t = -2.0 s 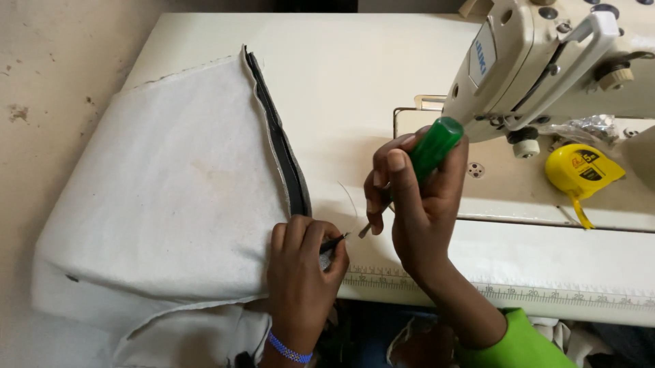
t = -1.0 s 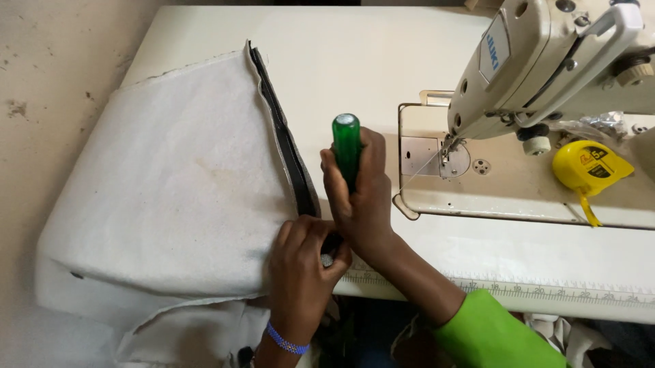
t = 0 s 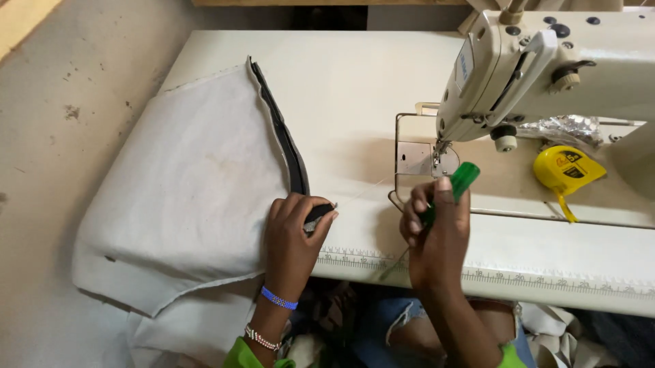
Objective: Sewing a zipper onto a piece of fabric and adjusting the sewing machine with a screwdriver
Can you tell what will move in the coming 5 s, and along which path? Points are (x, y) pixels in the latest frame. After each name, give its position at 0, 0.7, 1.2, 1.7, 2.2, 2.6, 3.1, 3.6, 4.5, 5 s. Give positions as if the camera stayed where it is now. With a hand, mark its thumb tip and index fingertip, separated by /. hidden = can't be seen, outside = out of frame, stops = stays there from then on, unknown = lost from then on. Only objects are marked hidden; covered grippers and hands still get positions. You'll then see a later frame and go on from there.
green-handled screwdriver: (434, 210) (380, 141) (358, 147) (353, 146) (402, 135) (386, 146) (370, 162) (400, 150) (373, 153) (362, 165)
white fabric with black zipper: (200, 186) (202, 175) (204, 170) (209, 167) (207, 169) (206, 169) (207, 169) (204, 171) (207, 169) (213, 172)
left hand: (334, 213)/(328, 205) (328, 214)/(329, 209) (331, 210)/(328, 207) (328, 196)/(334, 206) (332, 216)/(332, 215) (332, 212)/(332, 215) (332, 207)/(330, 212) (327, 211)/(330, 215) (330, 213)/(332, 215) (331, 215)/(336, 225)
right hand: (444, 180)/(433, 176) (363, 123)/(366, 149) (336, 136)/(345, 157) (330, 135)/(335, 154) (399, 118)/(387, 142) (369, 134)/(369, 156) (346, 159)/(349, 171) (411, 135)/(392, 155) (351, 144)/(356, 160) (341, 152)/(345, 166)

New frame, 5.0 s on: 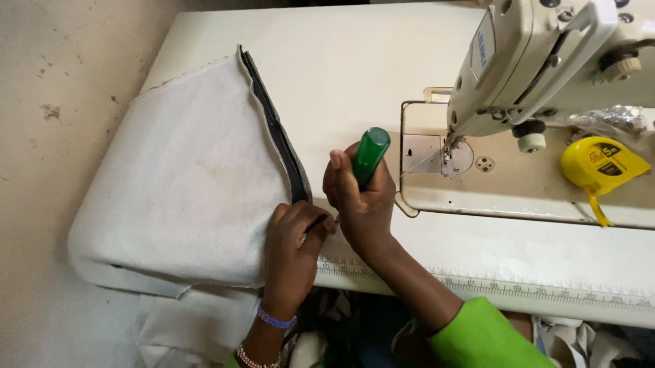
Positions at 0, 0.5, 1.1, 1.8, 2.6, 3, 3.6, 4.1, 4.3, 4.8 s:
green-handled screwdriver: (361, 169) (398, 173) (640, 245) (523, 206) (521, 207) (521, 207) (521, 207) (521, 207) (528, 206) (535, 211)
white fabric with black zipper: (194, 179) (188, 186) (179, 182) (174, 188) (175, 184) (184, 192) (192, 184) (179, 173) (166, 196) outside
left hand: (329, 221)/(335, 232) (309, 223)/(318, 235) (311, 245)/(318, 249) (301, 245)/(315, 244) (314, 196)/(327, 203) (345, 146)/(351, 174) (373, 132)/(361, 150) (311, 121)/(326, 127) (256, 193)/(289, 184) outside
right hand: (336, 155)/(342, 170) (373, 164)/(371, 175) (615, 263)/(632, 232) (550, 234)/(530, 177) (391, 179)/(386, 163) (399, 168)/(406, 173) (420, 168)/(422, 199) (432, 203)/(415, 182) (507, 244)/(513, 221) outside/(183, 367)

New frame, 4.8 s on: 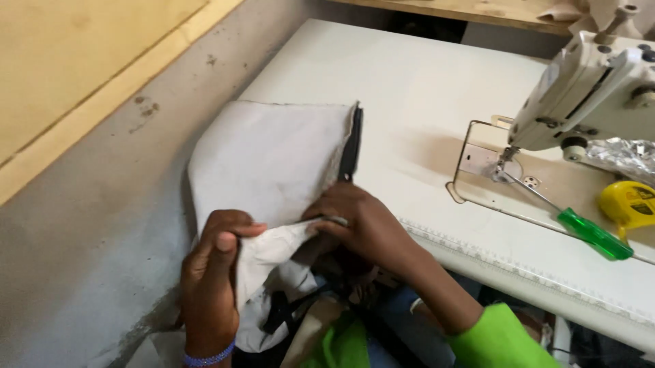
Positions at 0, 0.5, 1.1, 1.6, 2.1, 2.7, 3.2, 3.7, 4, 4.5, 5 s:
white fabric with black zipper: (271, 179) (300, 331) (281, 293) (199, 266) (346, 199) (360, 183) (366, 172) (371, 175) (363, 176) (368, 175) (371, 175)
left hand: (225, 235)/(262, 233) (288, 302)/(278, 246) (231, 287)/(235, 270) (124, 200)/(114, 190) (477, 180)/(479, 172) (504, 207)/(494, 198) (472, 198)/(466, 192) (488, 182)/(497, 179) (493, 186)/(506, 181) (486, 196)/(506, 184) (482, 197)/(498, 185)
right hand: (310, 228)/(305, 218) (334, 296)/(324, 278) (329, 319)/(331, 286) (287, 367)/(295, 343) (428, 296)/(472, 267) (394, 300)/(422, 262) (483, 196)/(484, 201) (497, 178)/(493, 184) (503, 179)/(505, 178) (499, 183)/(516, 163) (496, 180)/(499, 171)

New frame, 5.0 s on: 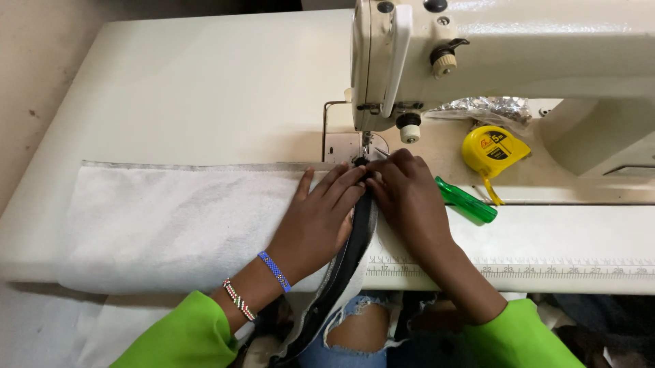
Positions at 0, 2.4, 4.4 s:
white fabric with black zipper: (215, 227) (221, 215) (223, 214)
left hand: (351, 209)/(365, 189) (351, 175)/(363, 163) (345, 184)/(365, 167)

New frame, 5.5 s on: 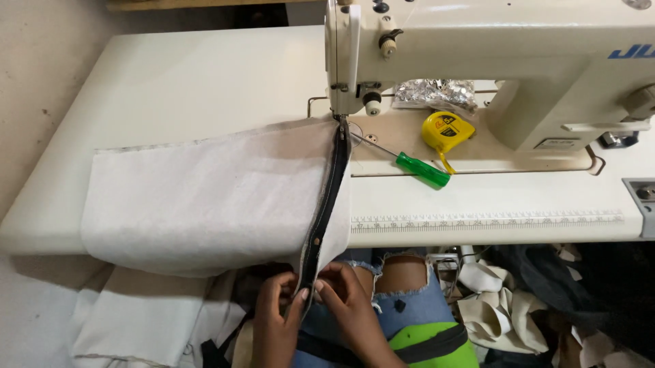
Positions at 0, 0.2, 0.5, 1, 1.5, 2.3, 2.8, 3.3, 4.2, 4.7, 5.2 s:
white fabric with black zipper: (223, 204) (219, 208) (216, 254) (220, 277) (202, 293) (230, 228) (227, 227) (220, 230) (217, 213) (214, 203) (213, 200)
left hand: (301, 291)/(295, 276) (294, 312)/(291, 309) (304, 367)/(302, 355) outside outside (192, 168)/(185, 138) (230, 172)/(229, 150) (331, 230)/(338, 232) (332, 190)/(342, 169) (328, 174)/(343, 156) (322, 161)/(340, 143)
right hand: (318, 282)/(320, 273) (311, 297)/(310, 287) (316, 360)/(303, 351) outside outside (379, 360)/(358, 351) (345, 358)/(333, 351) (365, 359)/(347, 347) unknown

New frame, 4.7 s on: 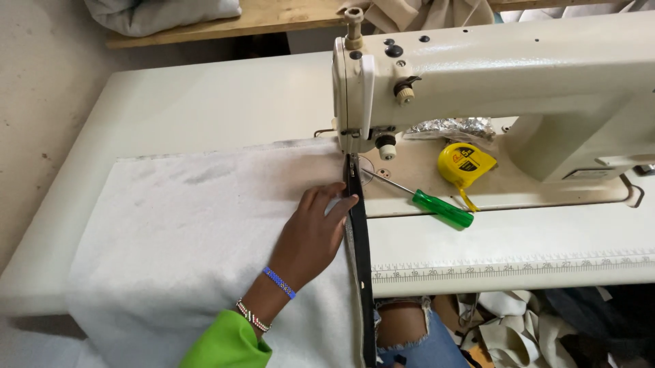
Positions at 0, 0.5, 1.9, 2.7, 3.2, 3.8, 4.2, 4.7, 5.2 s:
white fabric with black zipper: (220, 256) (219, 247) (232, 242) (233, 249) (233, 241) (229, 234) (230, 229) (234, 216) (233, 219)
left hand: (341, 216)/(356, 196) (334, 200)/(351, 181) (363, 241)/(361, 241) (341, 249)/(368, 240) (339, 234)/(367, 218) (332, 237)/(363, 213) (336, 217)/(362, 195) (341, 187)/(357, 171) (342, 191)/(362, 183)

